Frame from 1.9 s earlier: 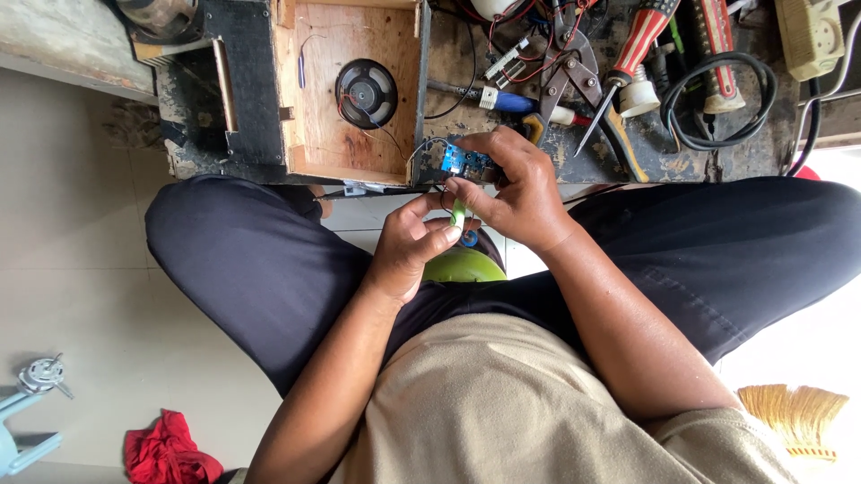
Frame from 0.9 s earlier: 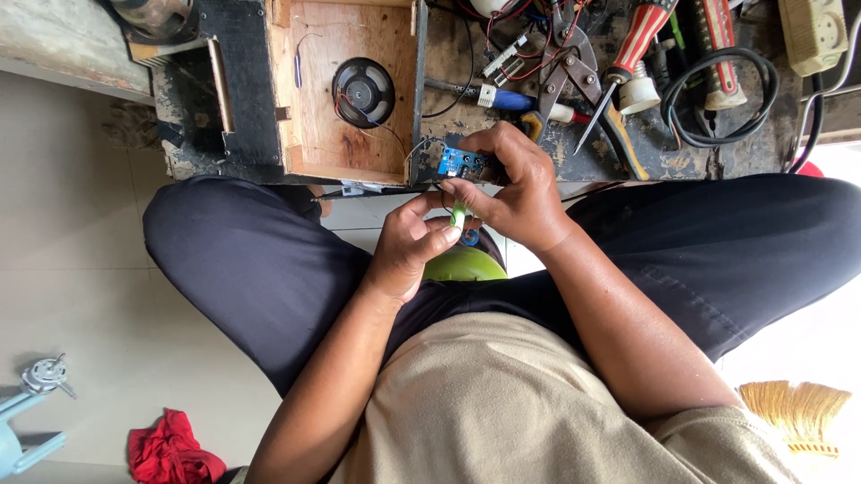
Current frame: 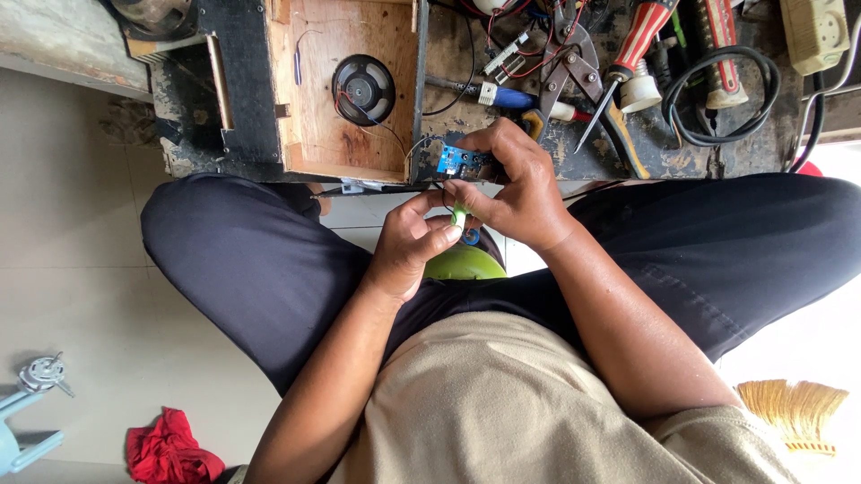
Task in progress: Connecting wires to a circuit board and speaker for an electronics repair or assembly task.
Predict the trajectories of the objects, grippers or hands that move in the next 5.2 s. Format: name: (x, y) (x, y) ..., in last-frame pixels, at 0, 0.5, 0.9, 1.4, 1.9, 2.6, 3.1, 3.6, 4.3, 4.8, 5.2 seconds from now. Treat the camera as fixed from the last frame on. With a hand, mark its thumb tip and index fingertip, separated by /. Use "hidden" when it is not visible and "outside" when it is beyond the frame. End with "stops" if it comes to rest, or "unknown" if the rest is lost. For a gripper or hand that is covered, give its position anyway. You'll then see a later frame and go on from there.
blue circuit board with wires: (461, 161) (462, 162) (462, 160) (468, 155) (464, 151) (427, 161) (428, 153) (427, 152) (440, 158) (431, 170) (445, 154)
green cylindrical battery: (459, 215) (459, 216) (461, 215) (461, 212) (456, 214) (434, 195) (442, 187) (434, 187) (403, 204) (373, 225) (384, 213)
left hand: (463, 228)/(462, 197) (462, 229)/(463, 197) (465, 229)/(463, 198) (464, 228)/(464, 196) (461, 228)/(462, 192) (432, 222)/(437, 174) (447, 215)/(436, 167) (432, 214)/(434, 173) (365, 207)/(431, 195) (329, 216)/(406, 232) (349, 215)/(413, 205)
right hand: (445, 180)/(460, 142) (447, 175)/(455, 143) (444, 176)/(458, 145) (451, 169)/(466, 140) (453, 172)/(462, 130) (473, 167)/(473, 170) (451, 190)/(458, 203) (511, 142)/(505, 160) (443, 174)/(459, 147) (436, 187)/(456, 162) (451, 177)/(480, 156)

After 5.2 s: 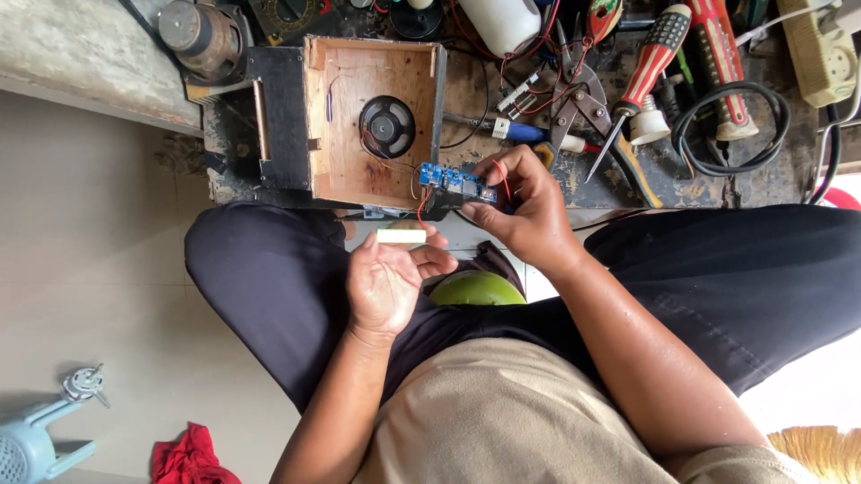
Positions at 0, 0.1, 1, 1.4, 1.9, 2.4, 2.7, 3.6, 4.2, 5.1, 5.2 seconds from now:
blue circuit board with wires: (457, 183) (453, 181) (457, 182) (448, 193) (444, 192) stops
green cylindrical battery: (401, 237) (401, 233) (402, 199) (401, 207) (398, 186) stops
left hand: (368, 238)/(428, 229) (372, 236)/(429, 222) (393, 203)/(391, 181) (407, 213)/(413, 197) (419, 212)/(415, 198) (422, 209)/(418, 196) (422, 209)/(417, 197) (418, 208)/(414, 202) stops
right hand: (463, 204)/(491, 184) (462, 203)/(489, 184) (471, 194)/(501, 177) (460, 203)/(489, 187) (453, 202)/(478, 186) stops

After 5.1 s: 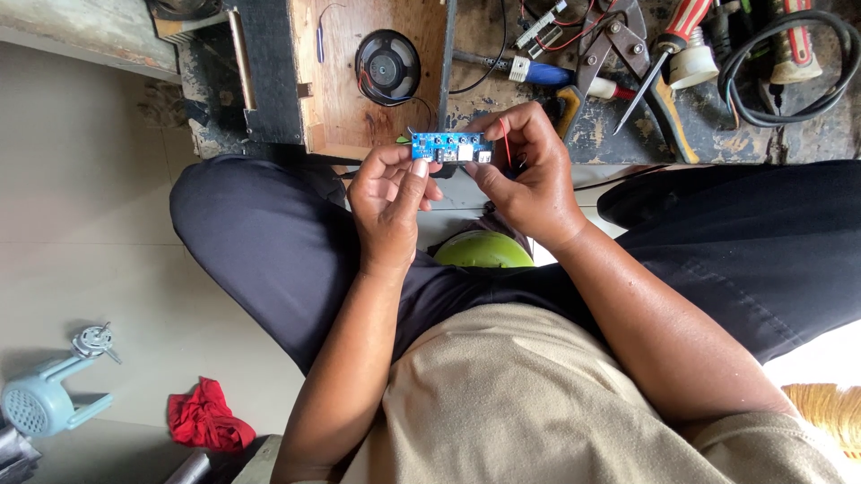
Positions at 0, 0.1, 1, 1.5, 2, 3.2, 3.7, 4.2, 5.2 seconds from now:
right hand: (468, 160)/(490, 138) (468, 159)/(490, 138) (476, 158)/(487, 142) (480, 164)/(463, 173) (444, 183)/(443, 190) (476, 173)/(473, 150) (466, 168)/(465, 175) (477, 139)/(475, 127) (478, 136)/(467, 145)

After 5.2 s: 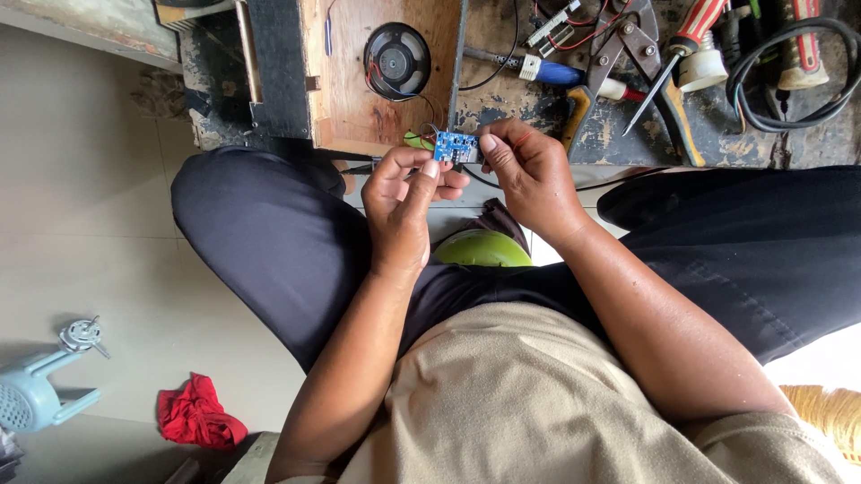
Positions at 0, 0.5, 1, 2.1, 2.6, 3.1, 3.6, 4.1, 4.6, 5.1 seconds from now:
blue circuit board with wires: (460, 148) (460, 148) (461, 149) (463, 127) (464, 125) (468, 124) (473, 129) stops
left hand: (433, 162)/(436, 160) (428, 159)/(436, 163) (427, 155)/(438, 166) (434, 152)/(444, 153) (440, 155)/(449, 152) (445, 156)/(454, 153) (449, 159)/(455, 160) (448, 163)/(452, 163) (440, 160)/(447, 164) (433, 161)/(441, 165)
right hand: (488, 133)/(476, 142) (487, 131)/(475, 141) (491, 131)/(480, 138) (499, 148)/(498, 145) (475, 158)/(482, 155) (465, 161)/(470, 169) (460, 165)/(464, 174) (459, 176)/(463, 181) (452, 182)/(453, 184) (456, 186)/(456, 191)

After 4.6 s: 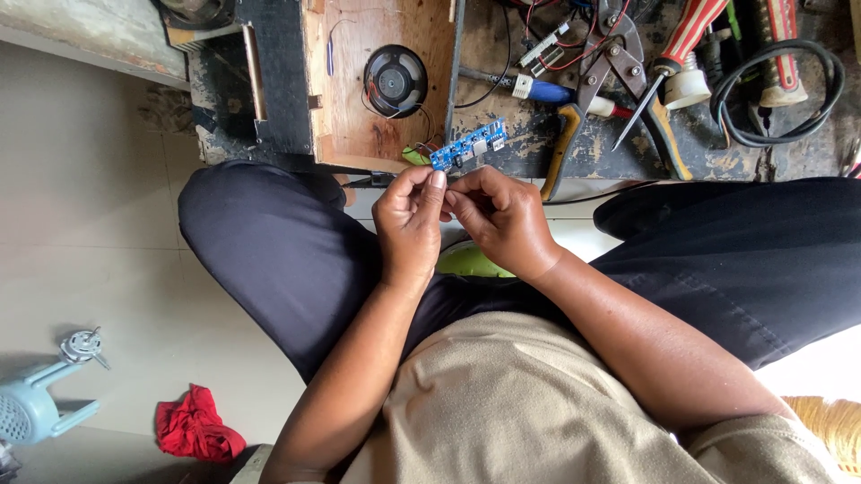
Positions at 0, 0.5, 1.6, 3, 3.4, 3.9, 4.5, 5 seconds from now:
blue circuit board with wires: (468, 145) (466, 149) (446, 157) (445, 168) (436, 167) stops
left hand: (437, 174)/(444, 177) (431, 175)/(439, 179) (415, 181)/(415, 189) (452, 175)/(447, 168) (442, 176)/(436, 175) (437, 179)/(431, 178) (435, 180)/(425, 182) (442, 177)/(434, 176)
right hand: (448, 195)/(450, 196) (452, 199)/(453, 203) (483, 163)/(487, 169) (465, 180)/(472, 184) (482, 181)/(480, 177) (467, 173)/(470, 171) stops

